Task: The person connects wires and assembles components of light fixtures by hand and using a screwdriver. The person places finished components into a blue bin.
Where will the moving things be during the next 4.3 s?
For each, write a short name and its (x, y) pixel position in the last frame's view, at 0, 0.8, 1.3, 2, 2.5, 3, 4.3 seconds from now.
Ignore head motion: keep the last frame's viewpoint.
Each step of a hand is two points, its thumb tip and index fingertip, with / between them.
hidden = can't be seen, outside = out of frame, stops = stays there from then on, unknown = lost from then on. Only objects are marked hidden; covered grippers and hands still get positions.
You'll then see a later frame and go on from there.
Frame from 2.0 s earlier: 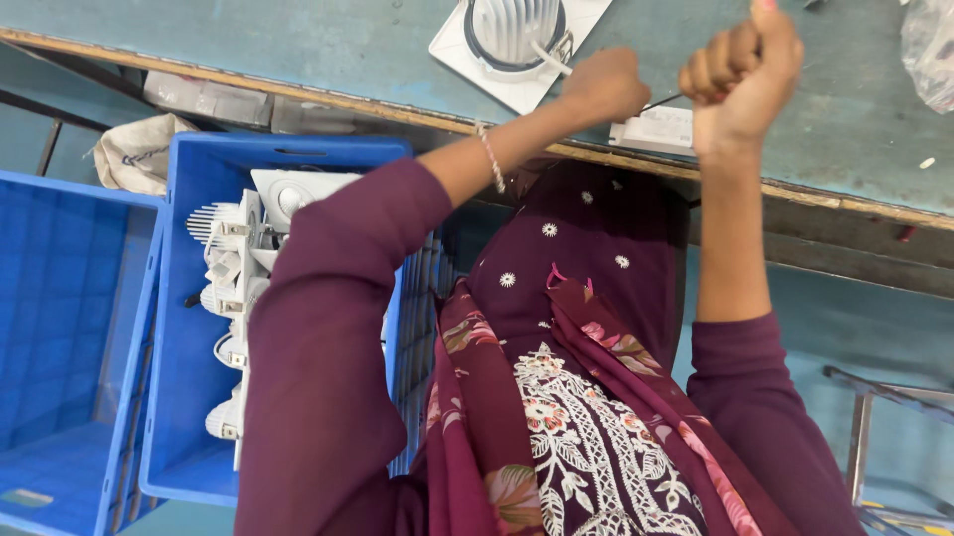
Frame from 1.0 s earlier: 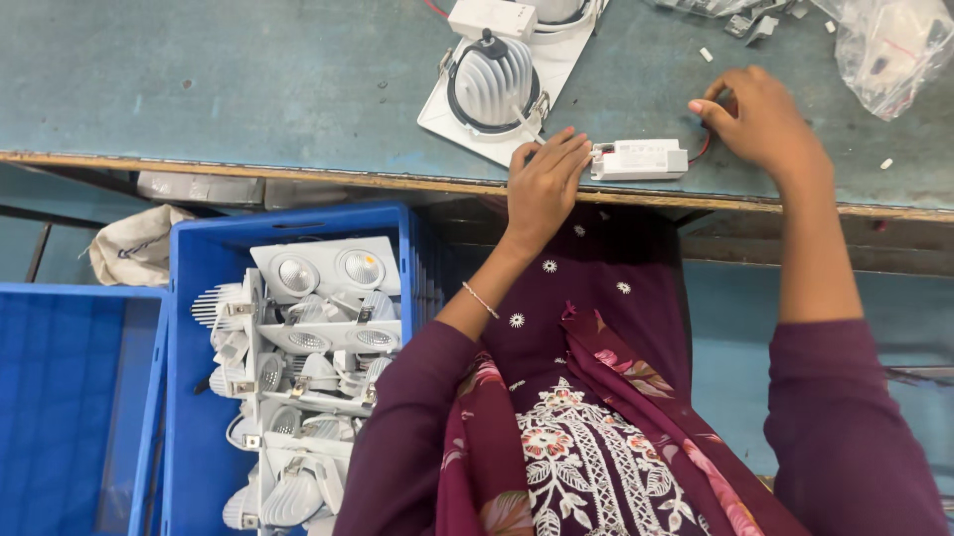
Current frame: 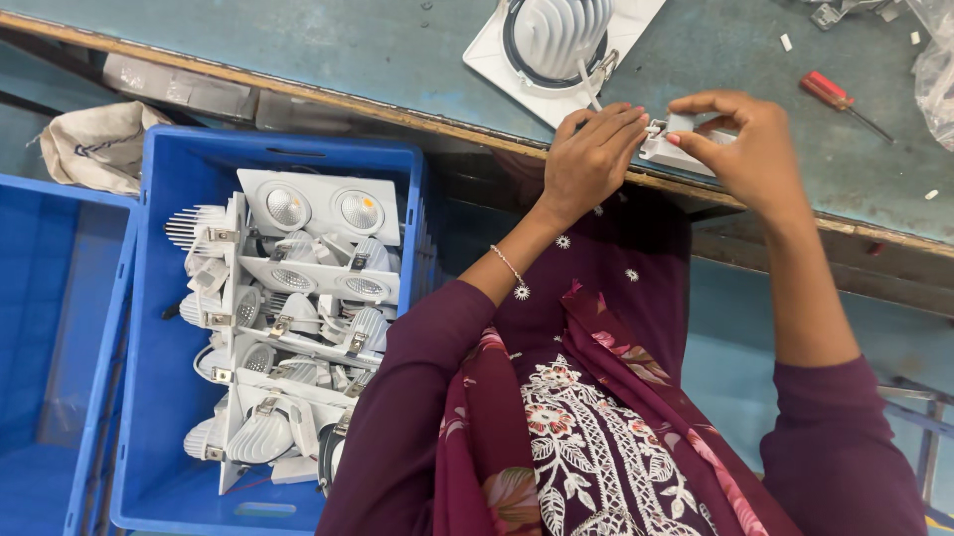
white LED driver box with red and black leads: (689, 152) (691, 148) (690, 171) (682, 126) (679, 132) (683, 140) outside
small grey plastic terminal cover: (681, 122) (665, 124) (665, 148) (659, 116) (666, 124) (670, 133) (686, 32)
left hand: (640, 136)/(642, 117) (642, 137)/(647, 114) (651, 149)/(658, 131) (652, 134)/(648, 98) (648, 137)/(655, 113) (666, 150)/(663, 123) (679, 59)/(672, 18)
right hand: (670, 141)/(678, 107) (669, 139)/(677, 108) (666, 157)/(676, 131) (648, 156)/(687, 111) (656, 148)/(677, 118) (649, 152)/(683, 130) (684, 74)/(722, 33)

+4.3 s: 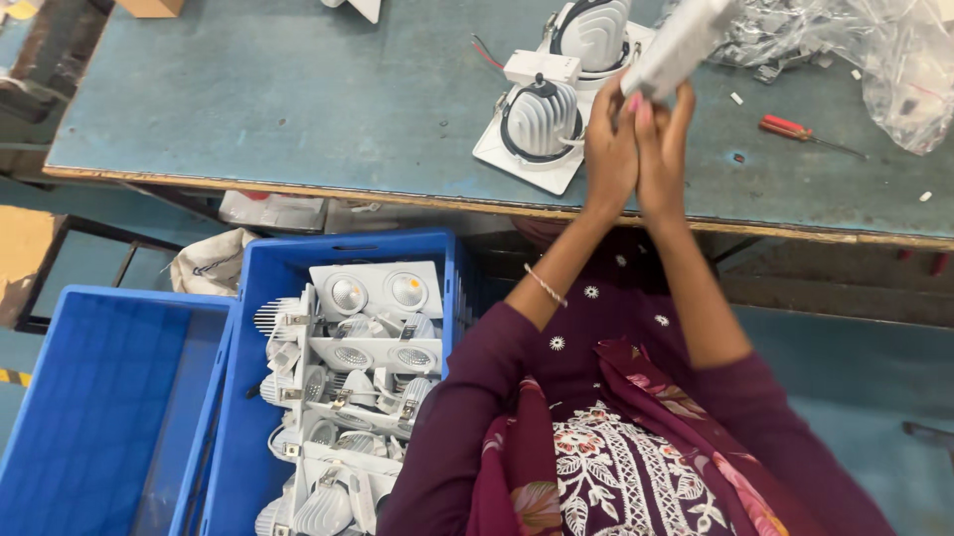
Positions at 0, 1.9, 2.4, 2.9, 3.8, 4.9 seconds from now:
white twin downlight fixture: (566, 86) hidden hidden (653, 234) (522, 331) (483, 339)

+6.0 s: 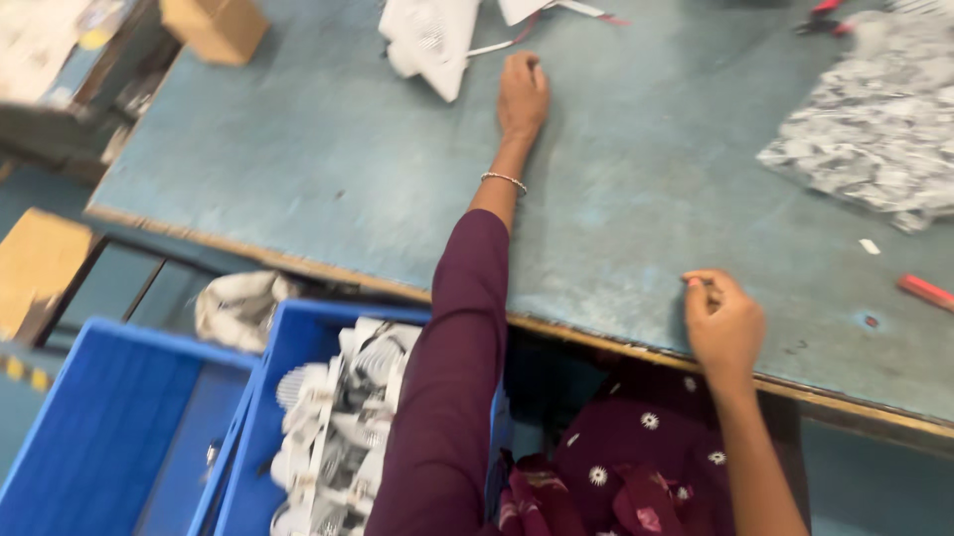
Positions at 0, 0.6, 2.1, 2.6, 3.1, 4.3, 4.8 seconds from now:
white twin downlight fixture: hidden outside (577, 150) (573, 182) (565, 183) stops
left hand: (539, 67)/(535, 57) outside (510, 227)/(504, 226) (465, 222)/(480, 212) (617, 253)/(617, 230) (708, 249)/(702, 243) (707, 243)/(705, 243)
right hand: (693, 281)/(691, 275) (652, 262)/(649, 261) (661, 223)/(652, 219) (709, 236)/(762, 208) (730, 242)/(734, 243) (724, 245)/(722, 246) (724, 246)/(721, 247)

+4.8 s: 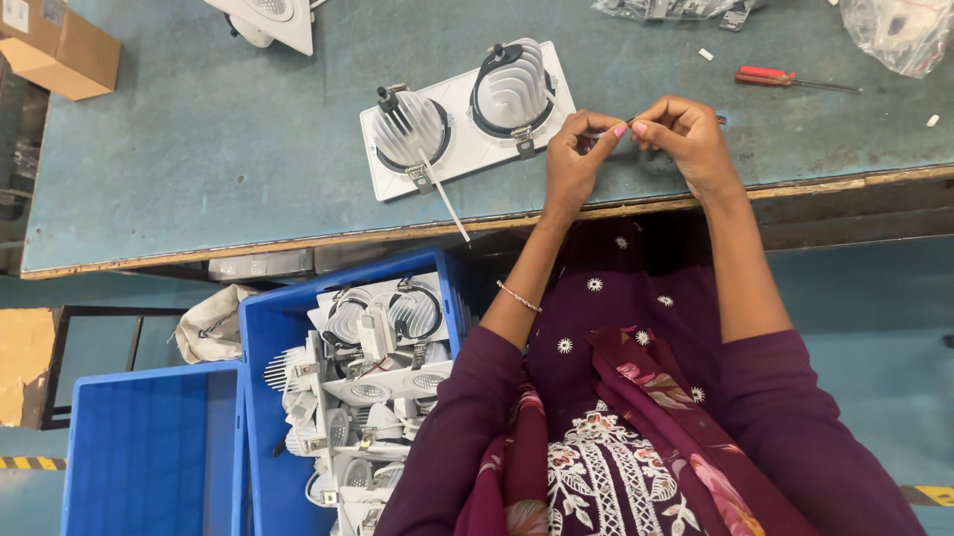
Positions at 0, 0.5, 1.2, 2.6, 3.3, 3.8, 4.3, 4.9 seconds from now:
left hand: (621, 129)/(622, 130) (610, 128)/(613, 127) (619, 133)/(621, 132) (613, 126)/(619, 128) (627, 129)/(627, 131) (622, 128)/(622, 126) (631, 131)/(630, 131) (629, 161)/(633, 148)
right hand: (638, 126)/(637, 128) (643, 122)/(642, 122) (642, 131)/(642, 141) (636, 131)/(638, 117) (655, 124)/(662, 127) unknown

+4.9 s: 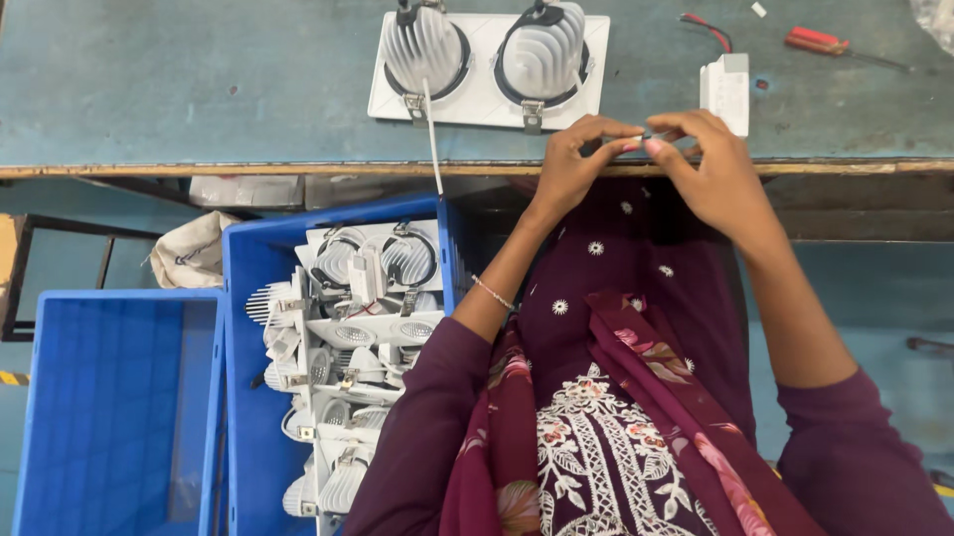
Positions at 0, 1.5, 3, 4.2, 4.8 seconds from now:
red-handled screwdriver: (844, 49) (844, 49) (844, 49) (679, 120) (670, 119)
white LED driver box with red and black leads: (724, 94) (724, 94) (677, 142) (655, 140) (655, 140)
left hand: (628, 147)/(633, 133) (619, 172)/(610, 176) (614, 144)/(612, 143) (623, 141)/(617, 133) (622, 142)/(616, 135)
right hand: (654, 146)/(662, 125) (649, 173)/(639, 154) (687, 131)/(693, 121) (759, 46)/(742, 127) (748, 56)/(739, 131)

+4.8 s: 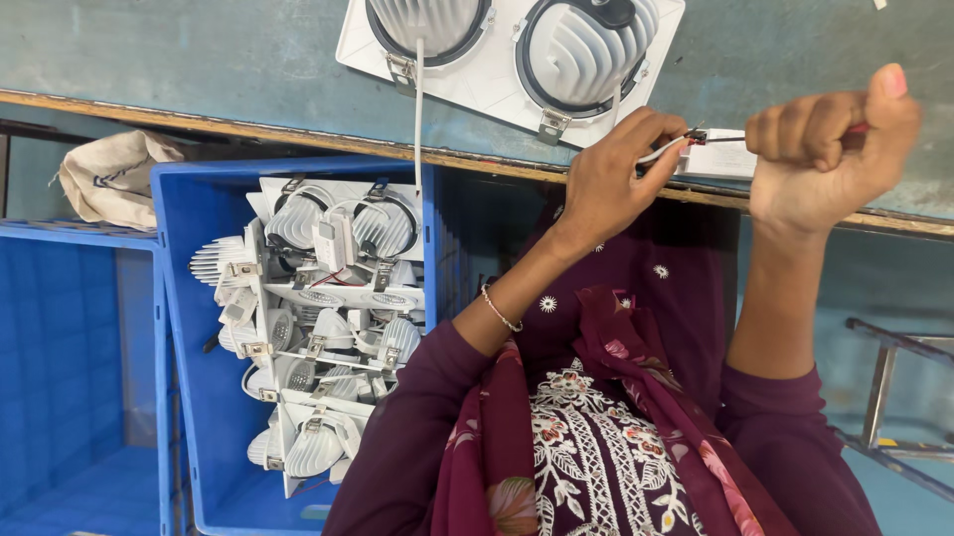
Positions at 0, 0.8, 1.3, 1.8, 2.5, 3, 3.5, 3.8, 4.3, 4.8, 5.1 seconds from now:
red-handled screwdriver: (760, 137) (758, 139) (758, 138) (757, 136) (760, 132) (766, 148) (778, 163) (767, 173) (758, 168) stops
left hand: (684, 145)/(679, 130) (686, 149)/(683, 130) (686, 147)/(680, 130) (689, 143)/(681, 133) (680, 142)/(676, 130) (682, 147)/(677, 135) (686, 159)/(682, 149) (688, 162)/(685, 151) (692, 164)/(687, 150) (690, 159)/(683, 152) (687, 161)/(679, 155)
right hand: (908, 87)/(836, 175) (878, 83)/(837, 164) (880, 84)/(831, 169) (880, 86)/(827, 168) (899, 82)/(826, 163) (897, 106)/(830, 183) (920, 126)/(857, 205) (907, 144)/(855, 215) (881, 149)/(851, 218) (881, 132)/(847, 205) (887, 126)/(845, 203)

